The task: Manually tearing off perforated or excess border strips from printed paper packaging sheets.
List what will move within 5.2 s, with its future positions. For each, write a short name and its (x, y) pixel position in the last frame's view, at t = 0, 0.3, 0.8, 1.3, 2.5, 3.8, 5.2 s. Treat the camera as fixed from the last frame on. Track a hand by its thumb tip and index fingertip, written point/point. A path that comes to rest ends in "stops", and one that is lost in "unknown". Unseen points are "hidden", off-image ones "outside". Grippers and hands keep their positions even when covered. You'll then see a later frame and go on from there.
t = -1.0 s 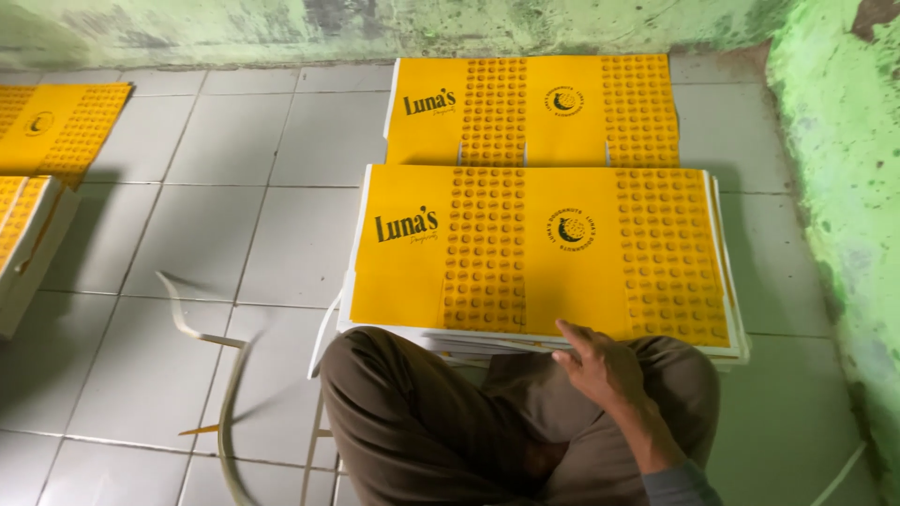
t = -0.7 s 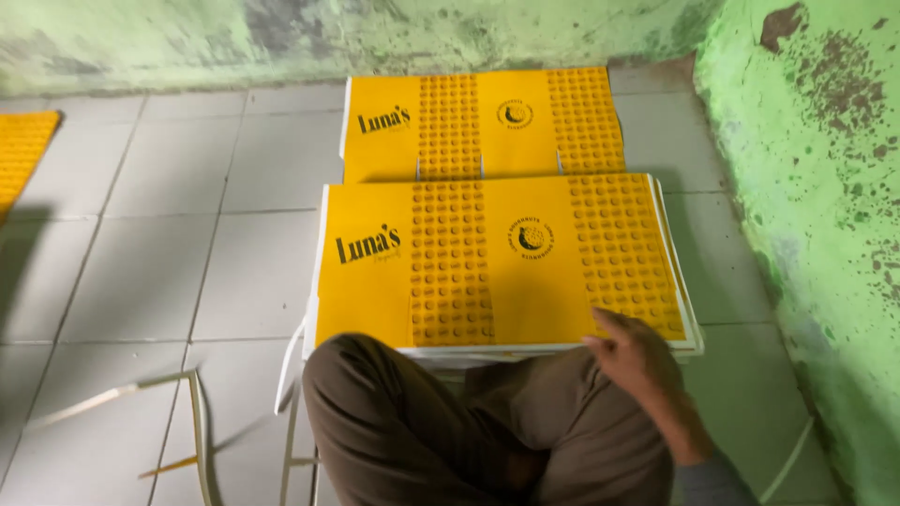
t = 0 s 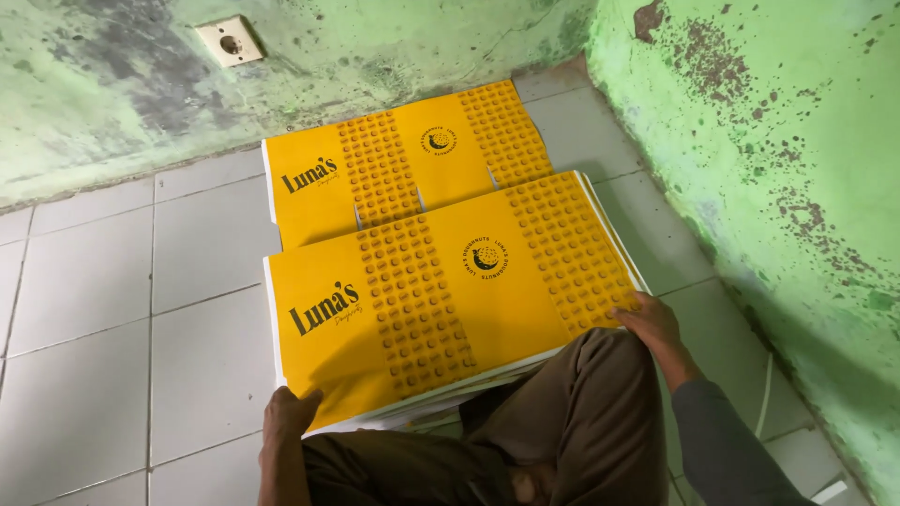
yellow printed packaging sheet: (447, 297) (453, 297) (457, 294) (453, 291) (447, 297) (452, 292) (422, 215)
left hand: (318, 393)/(296, 400) (309, 394)/(296, 405) (301, 397)/(289, 402) (299, 399)/(289, 398) (309, 382)/(280, 382) (305, 384)/(284, 386) (274, 309)/(269, 307)
right hand: (609, 310)/(634, 291) (613, 307)/(635, 290) (616, 307)/(648, 316) (602, 307)/(641, 328) (607, 302)/(638, 286) (639, 293)/(649, 280) (603, 220)/(606, 213)

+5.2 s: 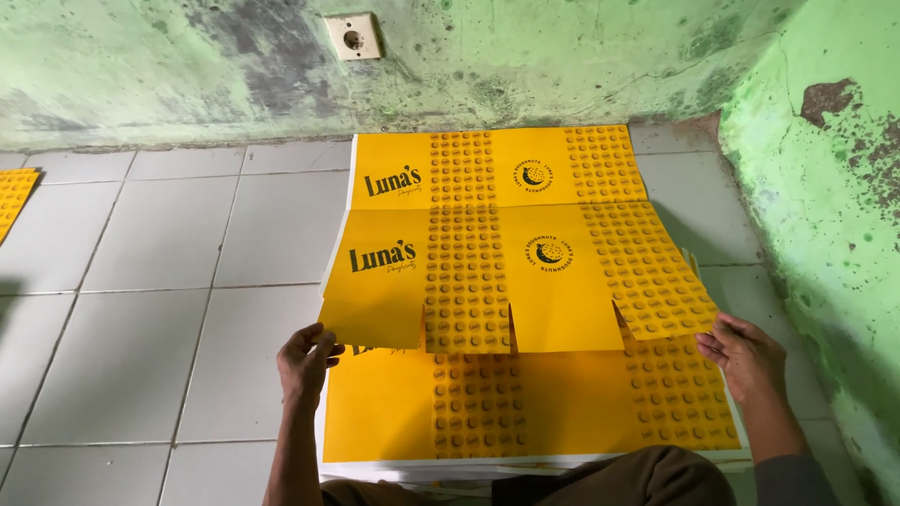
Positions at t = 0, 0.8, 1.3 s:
yellow printed packaging sheet: (509, 274) (499, 199) (495, 187)
left hand: (329, 335)/(324, 327) (354, 261)/(338, 254) (362, 248)/(348, 241)
right hand: (713, 327)/(716, 318) (666, 240)/(672, 238) (648, 226)/(658, 220)

